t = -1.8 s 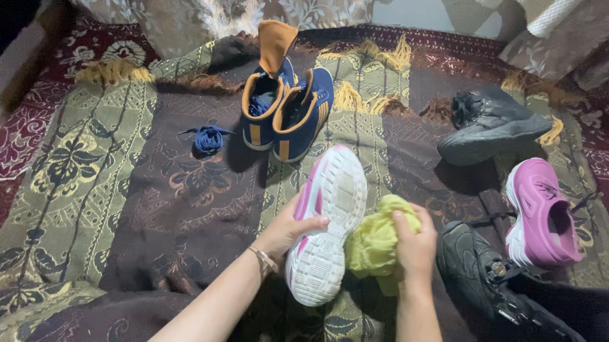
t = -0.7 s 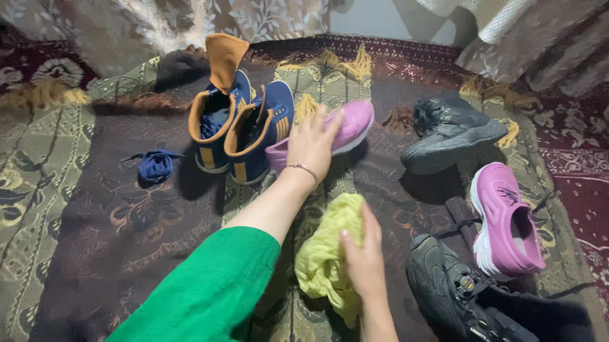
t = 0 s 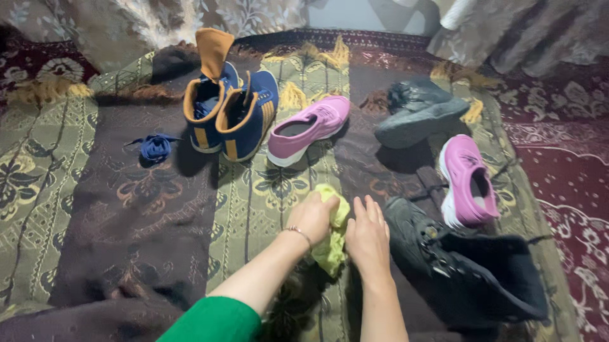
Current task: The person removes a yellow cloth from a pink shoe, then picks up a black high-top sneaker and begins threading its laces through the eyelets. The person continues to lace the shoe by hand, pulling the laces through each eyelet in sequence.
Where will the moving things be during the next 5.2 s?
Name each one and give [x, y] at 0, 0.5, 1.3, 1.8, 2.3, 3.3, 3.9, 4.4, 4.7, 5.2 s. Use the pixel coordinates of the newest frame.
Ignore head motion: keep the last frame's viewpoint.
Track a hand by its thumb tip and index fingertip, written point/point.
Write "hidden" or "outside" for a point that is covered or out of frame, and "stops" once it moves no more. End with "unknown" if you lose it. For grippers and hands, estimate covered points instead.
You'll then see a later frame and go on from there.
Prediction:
yellow cloth: [332, 233] [401, 177] stops
black high-top sneaker: [457, 261] [396, 240] [328, 236] [294, 239] [277, 253] [306, 271] [301, 272] stops
black shoelace: [428, 194] [428, 194] [329, 192] [270, 196] [286, 201] [271, 220] [312, 233] [311, 206] [276, 224] [251, 223]
left hand: [328, 220]/[336, 204] [343, 199]/[336, 172] [304, 183]/[308, 179] [258, 168]/[272, 180] [256, 175]/[269, 169] [182, 140]/[185, 126] [252, 185]/[252, 170] [303, 214]/[299, 223] [269, 185]/[267, 197] [255, 178]/[258, 174]
right hand: [352, 220]/[359, 198] [359, 215]/[365, 198] [321, 241]/[327, 227] [252, 237]/[269, 214] [328, 211]/[324, 197] [333, 234]/[336, 231] [347, 231]/[345, 231] [324, 218]/[327, 211] [395, 217]/[397, 211] [289, 170]/[290, 146]

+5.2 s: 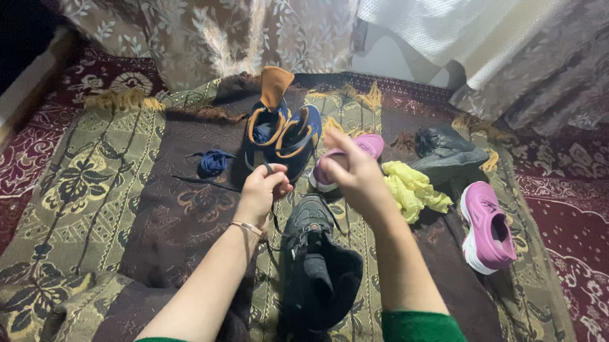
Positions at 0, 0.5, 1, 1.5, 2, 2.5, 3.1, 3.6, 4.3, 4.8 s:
black high-top sneaker: [318, 261] [326, 253] [342, 229] [339, 246] [341, 243] [339, 245] [344, 246] [344, 246] [346, 243] [350, 240]
black shoelace: [276, 214] [269, 193] [303, 184] [308, 194] [316, 208] [312, 202] [323, 199] [322, 203] [323, 200] [335, 200]
left hand: [283, 175]/[285, 172] [307, 202]/[308, 185] [328, 208]/[327, 204] [327, 206]/[325, 214] [313, 205]/[318, 206] [317, 210]/[317, 214] [329, 227]/[330, 225] [319, 240]/[315, 235] [320, 222]/[317, 222] [331, 196]/[331, 198]
right hand: [325, 164]/[325, 145] [348, 238]/[342, 231] [356, 228]/[355, 218] [362, 243]/[358, 234] [364, 254]/[355, 238] [366, 266]/[357, 248] [365, 262]/[355, 244] [367, 260]/[357, 245] [367, 260]/[357, 244] [369, 254]/[359, 241]

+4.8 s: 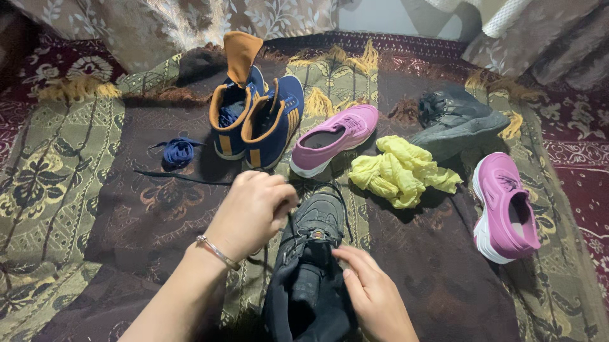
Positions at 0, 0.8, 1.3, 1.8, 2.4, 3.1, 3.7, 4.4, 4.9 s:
black high-top sneaker: [312, 264] [309, 271] [306, 277] [307, 281] [307, 281] [308, 279] [310, 282] [307, 275] [307, 274]
black shoelace: [293, 211] [289, 205] [320, 201] [348, 206] [347, 224] [351, 222] [357, 218] [350, 221] [350, 221]
left hand: [288, 207]/[288, 209] [281, 237]/[281, 230] [326, 233]/[330, 227] [284, 178]/[286, 179] [335, 225]/[341, 216] [326, 224]/[339, 209] [337, 223]/[345, 217] [323, 228]/[318, 228] [321, 228]/[317, 229]
right hand: [347, 272]/[337, 252] [337, 251]/[327, 242] [327, 250]/[318, 232] [444, 226]/[438, 235] [356, 242]/[356, 215] [389, 219]/[375, 208] [339, 235]/[326, 226] [334, 260]/[335, 255] [332, 260]/[335, 249]

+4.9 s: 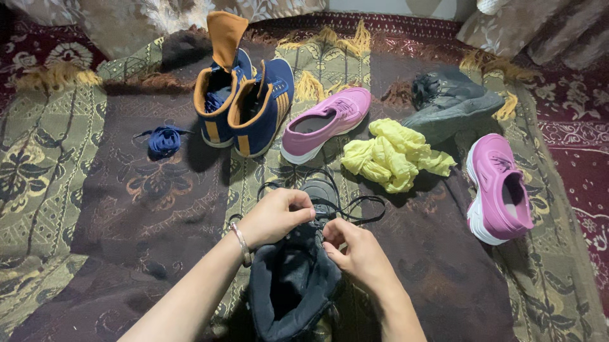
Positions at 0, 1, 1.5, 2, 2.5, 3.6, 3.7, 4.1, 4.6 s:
left hand: [312, 215]/[309, 216] [315, 231]/[319, 225] [317, 235]/[317, 231] [317, 237]/[316, 235] [320, 238]/[319, 237] [322, 239]/[321, 235] [323, 240]/[321, 235] [331, 229]/[328, 222] [332, 194]/[340, 188]
right hand: [324, 247]/[327, 236] [325, 249]/[328, 241] [326, 247]/[328, 239] [326, 246]/[328, 240] [327, 243]/[327, 243] [330, 244]/[334, 244] [337, 234]/[335, 235] [351, 219]/[348, 213] [349, 219]/[340, 221]

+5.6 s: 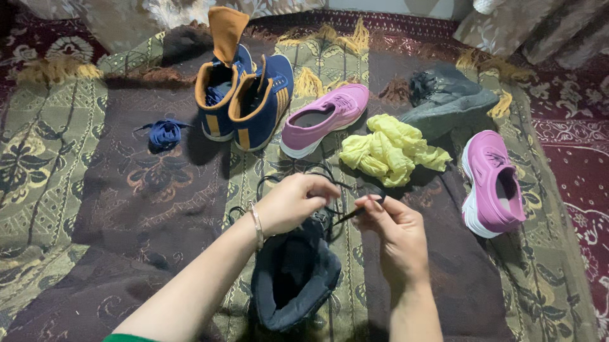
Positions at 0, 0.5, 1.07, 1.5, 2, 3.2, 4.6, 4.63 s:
black high-top sneaker: [298, 255] [299, 253] [299, 249] [306, 247] [300, 247] [309, 253] [308, 247] [308, 247]
black shoelace: [345, 214] [335, 195] [328, 208] [342, 212] [341, 221] [337, 202] [329, 191] [329, 189]
left hand: [329, 204]/[340, 195] [338, 203]/[338, 210] [294, 225]/[286, 216] [284, 231]/[283, 221] [277, 211]/[280, 208] [324, 221]/[321, 214] [318, 197]/[321, 188] [317, 196]/[321, 187]
right hand: [370, 203]/[360, 201] [334, 216]/[325, 208] [327, 225]/[327, 227] [341, 229]/[343, 234] [363, 208]/[354, 217] [327, 218]/[318, 213] [328, 211]/[323, 201] [327, 211]/[322, 202]

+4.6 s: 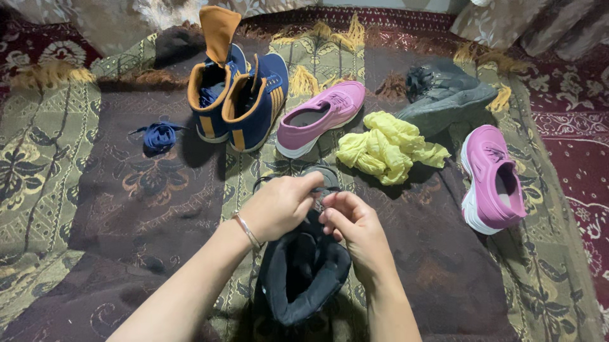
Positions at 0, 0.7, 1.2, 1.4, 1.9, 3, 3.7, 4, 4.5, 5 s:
black shoelace: [325, 190] [338, 201] [348, 216] [349, 216] [330, 190] [337, 211] [323, 200] [320, 189] [320, 183] [341, 194]
left hand: [313, 197]/[317, 187] [283, 220]/[284, 212] [278, 213]/[278, 207] [284, 188]/[286, 185] [311, 208]/[321, 202] [212, 159]/[212, 161] [330, 193]/[321, 216] [305, 158]/[317, 169] [301, 153]/[307, 161] [313, 200]/[312, 200]
right hand: [324, 212]/[319, 202] [344, 199]/[335, 205] [378, 191]/[371, 188] [384, 190]/[378, 187] [333, 209]/[317, 190] [521, 217]/[528, 204] [328, 220]/[318, 216] [338, 219]/[327, 219] [344, 207]/[339, 194] [382, 192]/[377, 187]

